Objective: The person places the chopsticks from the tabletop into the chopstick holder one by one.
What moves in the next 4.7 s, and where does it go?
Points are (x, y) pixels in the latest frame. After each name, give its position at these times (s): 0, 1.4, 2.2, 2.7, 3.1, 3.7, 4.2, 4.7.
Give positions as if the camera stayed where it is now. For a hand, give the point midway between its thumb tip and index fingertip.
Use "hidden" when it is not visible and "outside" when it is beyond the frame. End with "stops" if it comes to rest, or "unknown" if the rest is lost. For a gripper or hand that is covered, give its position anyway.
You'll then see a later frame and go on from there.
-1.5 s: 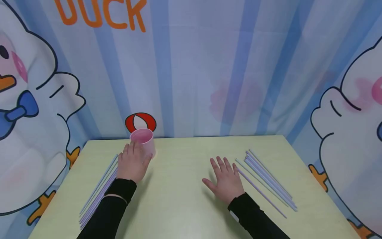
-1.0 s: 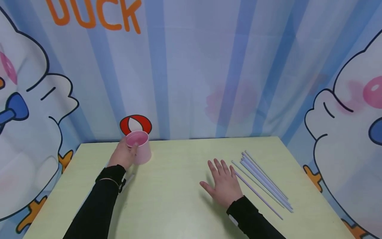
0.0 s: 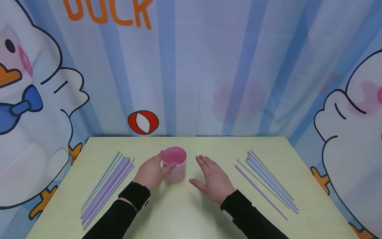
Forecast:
pink cup holder: (175, 165) (190, 181) stops
pinkish-white straw chopstick: (110, 193) (135, 175) (137, 171) (130, 148) (148, 135) (171, 148) (179, 159) (180, 163)
left hand: (171, 155) (135, 168) (137, 164) (133, 134) (141, 115) (167, 125) (177, 141) (178, 146)

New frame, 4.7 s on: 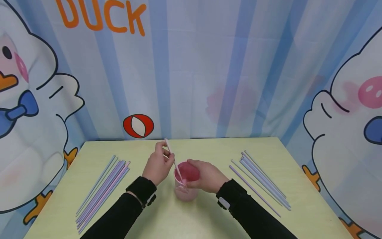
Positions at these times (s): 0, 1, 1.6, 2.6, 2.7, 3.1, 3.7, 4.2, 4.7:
light blue straw chopstick: (104, 197) (104, 197) (104, 197) (134, 175) (135, 175) (136, 169) (131, 160) (143, 141) (160, 144)
left hand: (172, 147) (139, 161) (126, 174) (135, 173) (135, 172) (138, 167) (131, 136) (137, 122) (153, 124)

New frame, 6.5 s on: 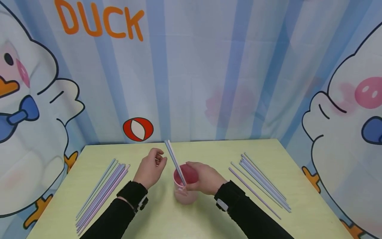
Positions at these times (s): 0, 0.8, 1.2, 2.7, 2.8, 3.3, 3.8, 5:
purple straw chopstick: (103, 200) (103, 200) (103, 200) (131, 173) (128, 177) (128, 166) (138, 145) (167, 155)
left hand: (166, 153) (124, 177) (124, 179) (135, 168) (135, 165) (130, 142) (133, 126) (162, 138)

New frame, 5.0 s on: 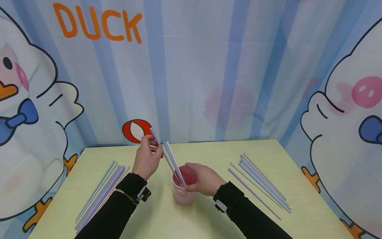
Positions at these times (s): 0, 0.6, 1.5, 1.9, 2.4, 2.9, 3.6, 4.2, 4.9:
purple straw chopstick: (166, 156) (171, 163) (175, 164) stops
light blue straw chopstick: hidden hidden hidden hidden (115, 169) (115, 169) (112, 170) (113, 160) (136, 146)
left hand: (161, 140) (168, 150) (158, 158) (133, 166) (119, 174) (117, 176) (117, 172) (119, 154) (133, 131)

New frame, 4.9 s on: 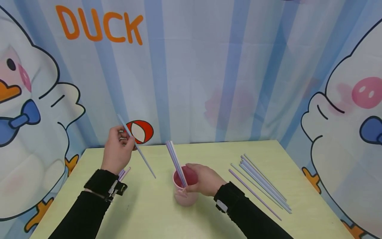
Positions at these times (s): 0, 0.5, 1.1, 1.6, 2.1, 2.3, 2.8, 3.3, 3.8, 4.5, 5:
light blue straw chopstick: (137, 147) (153, 145) (165, 156) (171, 161) (173, 164) stops
pink straw chopstick: (125, 174) (125, 174) (125, 174) (125, 174) (125, 174) (125, 174) (125, 174) (125, 174) (125, 174) (125, 174) (135, 177)
left hand: (134, 131) (150, 130) (162, 140) (167, 148) (171, 153) (171, 154) (164, 160) (134, 168) (126, 176) (126, 179) (130, 178)

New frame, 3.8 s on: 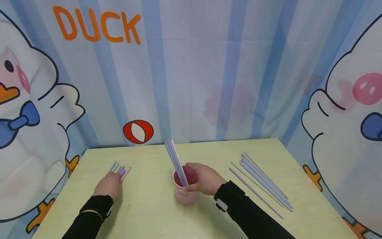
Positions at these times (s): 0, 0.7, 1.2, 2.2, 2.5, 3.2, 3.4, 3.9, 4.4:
pink straw chopstick: (125, 175) (125, 175) (130, 180) (129, 168) (130, 162) (141, 145) (146, 143) (158, 147) (168, 157)
left hand: (126, 176) (126, 179) (130, 178) (137, 160) (134, 149) (138, 131) (142, 129) (156, 133) (165, 142)

